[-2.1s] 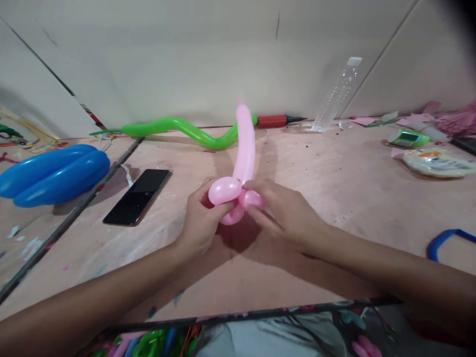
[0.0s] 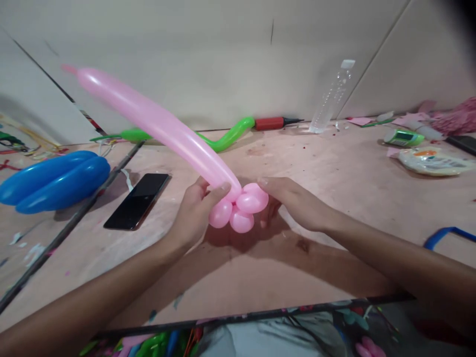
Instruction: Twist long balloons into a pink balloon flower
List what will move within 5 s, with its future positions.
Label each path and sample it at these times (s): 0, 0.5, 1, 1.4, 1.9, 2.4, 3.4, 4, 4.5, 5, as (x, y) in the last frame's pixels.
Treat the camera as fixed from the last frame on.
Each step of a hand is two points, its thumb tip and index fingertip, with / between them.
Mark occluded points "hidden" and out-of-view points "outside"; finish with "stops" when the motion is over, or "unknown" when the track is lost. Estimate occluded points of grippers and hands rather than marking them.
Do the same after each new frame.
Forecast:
long pink balloon: (232, 192) (246, 193) (253, 191) (257, 188) (253, 189) (253, 191) (245, 196) (245, 200) (242, 197) hidden
left hand: (232, 180)/(232, 183) (253, 200)/(253, 177) (242, 202)/(237, 188) (253, 213)/(238, 177) (243, 207)/(234, 180) (251, 211)/(236, 179) (247, 212)/(235, 175) (233, 212)/(242, 182) (225, 207)/(239, 176) unknown
right hand: (256, 181)/(250, 204) (249, 199)/(245, 161) (248, 198)/(247, 182) (250, 198)/(256, 173) (250, 193)/(255, 170) (250, 194)/(254, 171) (253, 213)/(249, 192) (263, 202)/(254, 179) (265, 194)/(260, 191) (258, 194)/(269, 198)

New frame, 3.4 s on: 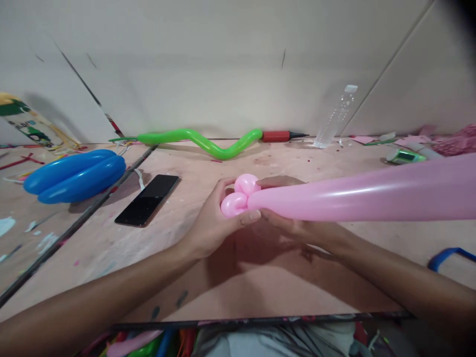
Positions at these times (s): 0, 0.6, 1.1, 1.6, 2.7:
long pink balloon: (254, 200) (255, 203) (252, 200) hidden (253, 212)
left hand: (256, 215)/(245, 181) (243, 213)/(251, 187) (237, 208)/(250, 181) unknown
right hand: (263, 216)/(258, 197) (272, 205)/(264, 185) (274, 199)/(269, 196) (267, 199)/(276, 204) (262, 216)/(254, 188)

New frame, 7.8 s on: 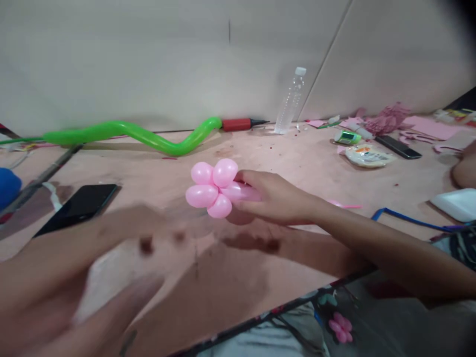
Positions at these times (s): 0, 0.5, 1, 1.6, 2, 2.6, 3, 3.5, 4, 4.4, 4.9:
long pink balloon: (220, 188) (208, 206) (209, 205) (210, 212) (209, 209) (208, 205) (195, 212) (211, 207) (165, 194) (162, 201) (163, 199)
right hand: (235, 205)/(231, 191) (210, 219)/(205, 178) (214, 209)/(205, 189) (219, 210)/(206, 194) (204, 220)/(200, 191) (206, 204)/(209, 191) (228, 229)/(222, 203) (242, 216)/(237, 211) (225, 218)/(233, 207) (228, 218)/(230, 214) (227, 223)/(233, 211)

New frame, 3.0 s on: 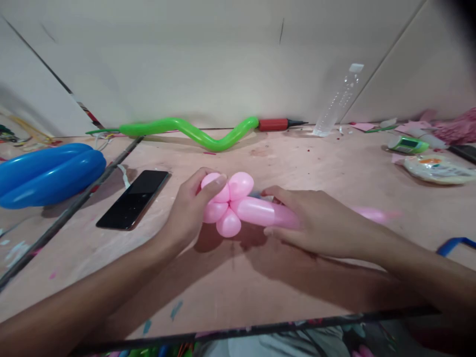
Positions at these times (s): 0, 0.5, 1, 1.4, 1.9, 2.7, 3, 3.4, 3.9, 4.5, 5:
long pink balloon: (238, 205) (252, 203) (209, 186) (206, 192) (207, 190) (204, 195) (204, 197) (206, 196) (209, 197) (212, 200) (205, 193)
left hand: (226, 178)/(224, 187) (235, 207)/(245, 182) (247, 204)/(249, 204) (241, 209)/(244, 215) (240, 209)/(243, 208) (251, 210)/(248, 210) (252, 214)/(249, 216) (256, 213)/(254, 206) (254, 213)/(249, 209) (255, 216)/(252, 220) (256, 213)/(252, 204)
right hand: (269, 227)/(262, 201) (279, 217)/(274, 211) (262, 217)/(269, 207) (263, 217)/(265, 213) (263, 222)/(269, 210) (262, 218)/(274, 215) (274, 219)/(276, 223) (267, 218)/(276, 210) (267, 218)/(277, 210) (276, 221)/(273, 220) (270, 219)/(283, 214)

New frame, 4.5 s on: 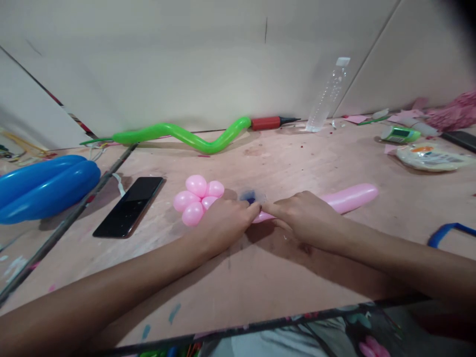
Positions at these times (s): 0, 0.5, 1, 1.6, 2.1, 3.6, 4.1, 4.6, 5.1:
long pink balloon: (207, 202) (199, 196) (203, 198) (205, 200) (201, 199) (250, 229) (259, 241) (253, 220) (248, 208)
left hand: (250, 216)/(248, 220) (251, 213)/(246, 204) (243, 214)/(241, 211) (243, 214)/(244, 217) (246, 214)/(245, 209) (259, 230)/(251, 219) (274, 264)/(271, 217) (262, 220)/(257, 199) (255, 214)/(252, 193)
right hand: (271, 219)/(269, 218) (264, 218)/(277, 212) (265, 223)/(276, 212) (270, 221)/(272, 219) (261, 222)/(268, 213) (261, 215)/(267, 208) (264, 214)/(256, 209) (263, 205)/(258, 188) (263, 195)/(261, 195)

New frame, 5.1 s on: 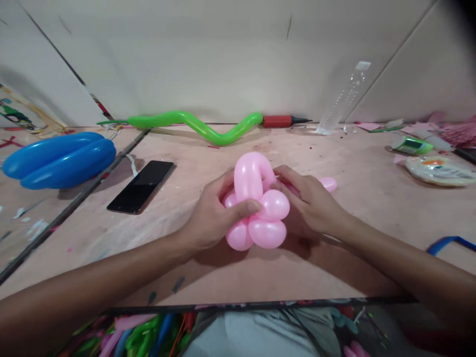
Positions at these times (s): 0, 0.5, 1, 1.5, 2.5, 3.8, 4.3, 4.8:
long pink balloon: (257, 198) (251, 198) (218, 171) (210, 188) (255, 196) (256, 195) (253, 204) (266, 224)
left hand: (264, 202)/(262, 184) (254, 190)/(243, 176) unknown
right hand: (271, 188)/(269, 189) (263, 210)/(258, 196) (261, 235)/(256, 211) (274, 210)/(263, 168) (275, 211)/(272, 194) (275, 216)/(276, 215) (269, 237)/(272, 242) (287, 238)/(271, 241)

